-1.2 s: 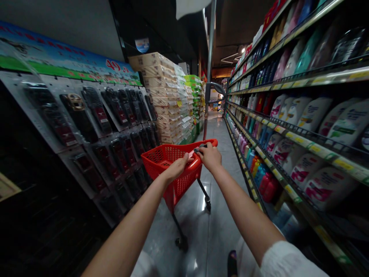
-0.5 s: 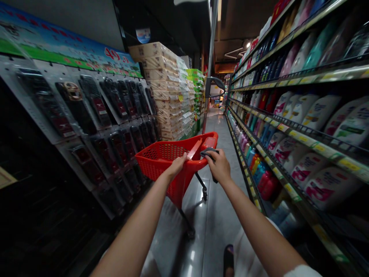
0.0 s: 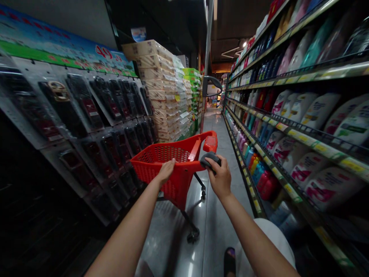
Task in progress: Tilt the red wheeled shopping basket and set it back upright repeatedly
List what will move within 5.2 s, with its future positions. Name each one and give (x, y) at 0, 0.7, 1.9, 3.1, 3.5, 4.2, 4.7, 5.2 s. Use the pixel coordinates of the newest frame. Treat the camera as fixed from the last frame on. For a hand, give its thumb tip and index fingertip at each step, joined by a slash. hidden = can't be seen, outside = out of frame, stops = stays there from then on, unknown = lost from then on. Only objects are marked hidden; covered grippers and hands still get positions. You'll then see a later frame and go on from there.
red wheeled shopping basket: (173, 167) (176, 167) (172, 175) (189, 199) (188, 204) (188, 208) (189, 204) (187, 195)
dark gray cleaning cloth: (210, 160) (209, 164) (215, 151) (197, 152) (169, 152) (176, 156) (205, 157) (208, 137)
left hand: (175, 158)/(179, 166) (188, 158)/(191, 160) (189, 175)/(184, 173) (157, 171)/(157, 169) (158, 175)/(159, 173) (160, 177)/(161, 175) (159, 169)/(154, 168) (158, 162)/(152, 160)
right hand: (208, 167)/(205, 159) (210, 170)/(206, 161) (210, 152)/(211, 150) (202, 153)/(198, 148) (171, 153)/(171, 155) (177, 155)/(178, 156) (208, 158)/(208, 158) (209, 137)/(208, 134)

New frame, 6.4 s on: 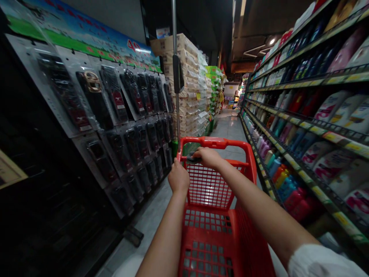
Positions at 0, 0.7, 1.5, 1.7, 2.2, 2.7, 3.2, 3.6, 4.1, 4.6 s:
dark gray cleaning cloth: (194, 158) (212, 158) (225, 159) (235, 155) (246, 161) (242, 143) (217, 136) (190, 137) (183, 144) (190, 155)
right hand: (197, 160)/(192, 158) (217, 162)/(209, 158) (228, 161)/(221, 157) (240, 156)/(234, 152) (245, 168)/(243, 168) (243, 145)/(242, 141) (220, 136)/(220, 137) (193, 136)/(191, 137) (184, 150)/(180, 147) (195, 157)/(192, 156)

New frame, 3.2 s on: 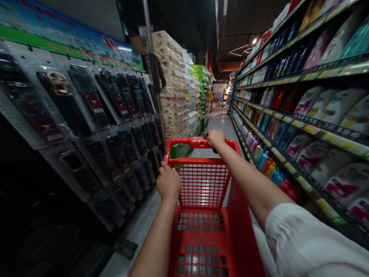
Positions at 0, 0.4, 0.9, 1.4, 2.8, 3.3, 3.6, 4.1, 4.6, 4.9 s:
dark gray cleaning cloth: (206, 137) (178, 139) (171, 147) (179, 158) (238, 154) (239, 153) (231, 138) (196, 138) (172, 146) (175, 160)
left hand: (173, 169)/(162, 162) (173, 170)/(163, 163) (170, 171)/(163, 163) (169, 171)/(163, 163) (173, 170)/(163, 161) (174, 169)/(163, 161) (174, 169)/(164, 162) (169, 171)/(162, 163) (167, 172)/(164, 163) (165, 173)/(166, 162)
right hand: (209, 136)/(209, 137) (182, 138)/(179, 139) (172, 153)/(168, 151) (184, 161)/(182, 159) (239, 162)/(237, 163) (242, 158)/(235, 154) (232, 139)/(232, 138) (197, 138)/(196, 139) (175, 151)/(168, 145) (178, 162)/(171, 157)

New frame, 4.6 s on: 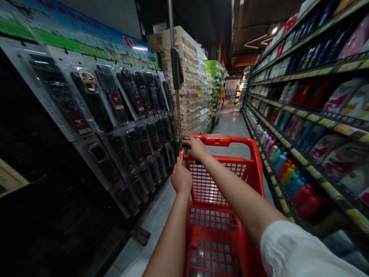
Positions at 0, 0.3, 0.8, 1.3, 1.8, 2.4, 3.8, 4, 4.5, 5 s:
red wheeled shopping basket: (214, 211) (216, 214) (216, 217) (216, 222) (216, 221) (213, 211) (215, 210) (215, 212) stops
dark gray cleaning cloth: (186, 142) (189, 156) (184, 164) (183, 173) (181, 202) (192, 150) (247, 166) (246, 168) (225, 149) (186, 144)
left hand: (181, 167)/(179, 158) (180, 167)/(180, 157) (172, 161)/(180, 158) (160, 164)/(179, 160) (161, 163)/(179, 159) (168, 158)/(180, 157) (184, 167)/(175, 158) (184, 167)/(175, 158) (183, 168)/(174, 160) (181, 172)/(175, 161)
right hand: (189, 147)/(182, 141) (192, 157)/(185, 152) (186, 166)/(180, 159) (185, 179)/(178, 174) (184, 212)/(174, 204) (189, 154)/(185, 152) (254, 171)/(244, 171) (252, 173)/(245, 173) (229, 157)/(224, 150) (190, 147)/(183, 138)

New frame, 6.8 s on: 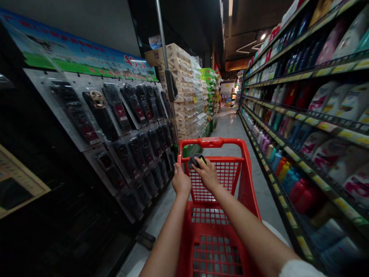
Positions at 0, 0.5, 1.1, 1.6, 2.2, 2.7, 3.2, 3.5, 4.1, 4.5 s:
red wheeled shopping basket: (212, 209) (209, 205) (207, 206) (209, 205) (206, 205) (209, 205) (207, 203) (207, 203) (209, 205) (212, 205)
dark gray cleaning cloth: (197, 160) (223, 166) (213, 167) (190, 175) (201, 168) (190, 167) (229, 178) (225, 164) (208, 170) (222, 170)
right hand: (200, 170)/(191, 166) (215, 171)/(221, 162) (210, 176)/(213, 163) (192, 184)/(184, 178) (205, 176)/(198, 170) (193, 176)/(186, 169) (224, 183)/(231, 175) (221, 170)/(227, 163) (207, 182)/(206, 168) (215, 177)/(221, 166)

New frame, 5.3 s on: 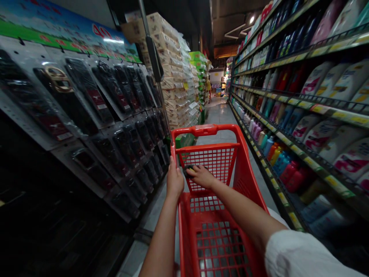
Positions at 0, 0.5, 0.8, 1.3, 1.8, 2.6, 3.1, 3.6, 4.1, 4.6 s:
dark gray cleaning cloth: (190, 169) (185, 166) (215, 157) (219, 155) (219, 175) (205, 167) (195, 173) (192, 189) (223, 184) (216, 184)
right hand: (191, 176)/(189, 177) (185, 172)/(182, 171) (215, 163)/(210, 153) (218, 165)/(214, 152) (219, 173)/(228, 168) (206, 176)/(200, 164) (199, 180)/(190, 173) (193, 196)/(189, 196) (219, 186)/(226, 180) (216, 174)/(215, 175)

